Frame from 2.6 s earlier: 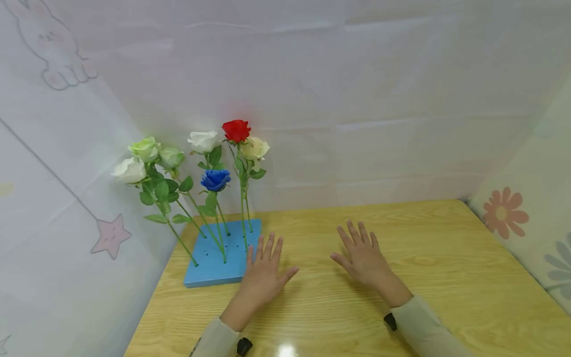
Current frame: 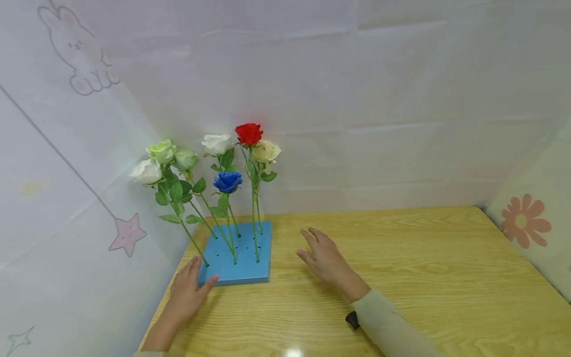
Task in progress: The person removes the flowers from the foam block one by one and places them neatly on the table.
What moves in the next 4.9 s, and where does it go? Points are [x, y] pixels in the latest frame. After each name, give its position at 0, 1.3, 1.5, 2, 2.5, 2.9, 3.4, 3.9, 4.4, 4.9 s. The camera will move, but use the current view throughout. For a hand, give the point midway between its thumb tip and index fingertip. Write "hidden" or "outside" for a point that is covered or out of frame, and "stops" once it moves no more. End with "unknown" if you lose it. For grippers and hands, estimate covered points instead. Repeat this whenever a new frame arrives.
right hand: [292, 241] [267, 230] [263, 228] [253, 226] [248, 228] [247, 230] [245, 233] [244, 237] [242, 237] [244, 232]

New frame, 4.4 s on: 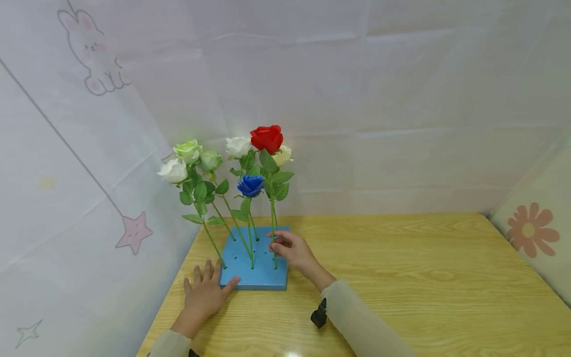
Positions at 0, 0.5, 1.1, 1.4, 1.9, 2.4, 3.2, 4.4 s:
red rose: [271, 187] [275, 182] [282, 178] [289, 183] [298, 189] [303, 202] [309, 224] [303, 248]
right hand: [262, 241] [264, 236] [272, 232] [279, 233] [287, 238] [293, 247] [299, 264] [293, 281]

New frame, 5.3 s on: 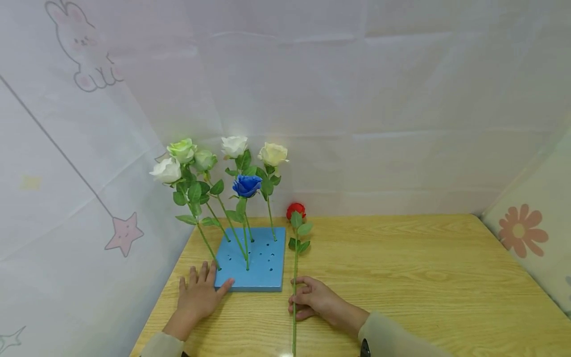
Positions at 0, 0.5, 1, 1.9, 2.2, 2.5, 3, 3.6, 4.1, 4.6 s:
right hand: [285, 289] [288, 289] [289, 286] [269, 264] [264, 259] [261, 253] [252, 248] [245, 244] [241, 242] [238, 242]

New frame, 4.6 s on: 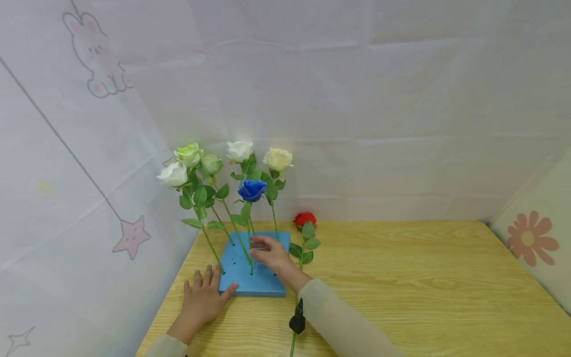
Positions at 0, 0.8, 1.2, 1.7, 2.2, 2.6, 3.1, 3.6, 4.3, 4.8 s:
blue rose: [249, 221] [249, 222] [250, 223] [249, 225] [248, 225] [247, 225] [248, 213] [249, 210] [267, 219] [285, 222]
right hand: [242, 246] [240, 249] [239, 252] [237, 253] [236, 253] [236, 252] [234, 243] [239, 240] [258, 249] [274, 251]

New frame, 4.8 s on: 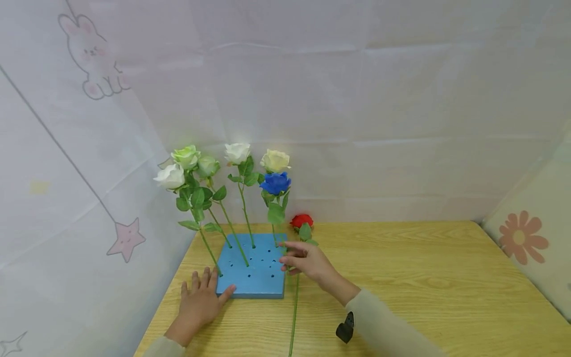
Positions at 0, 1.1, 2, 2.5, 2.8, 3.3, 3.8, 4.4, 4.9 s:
blue rose: [283, 223] [312, 237] [327, 246] [327, 251] stops
right hand: [272, 252] [305, 259] [317, 263] [317, 267] [317, 268] [316, 266] [318, 264] [320, 262] [313, 255]

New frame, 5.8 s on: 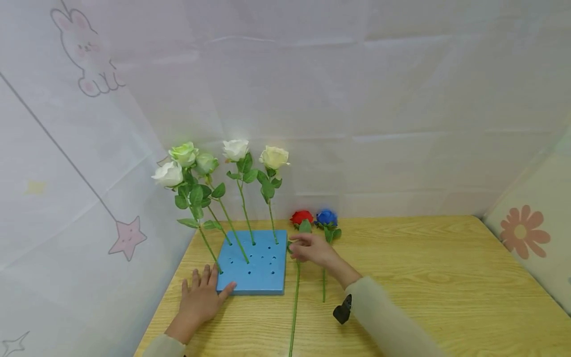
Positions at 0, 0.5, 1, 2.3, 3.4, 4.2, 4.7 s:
right hand: [282, 243] [267, 242] [252, 243] [216, 246] [198, 246] [200, 254] [194, 243]

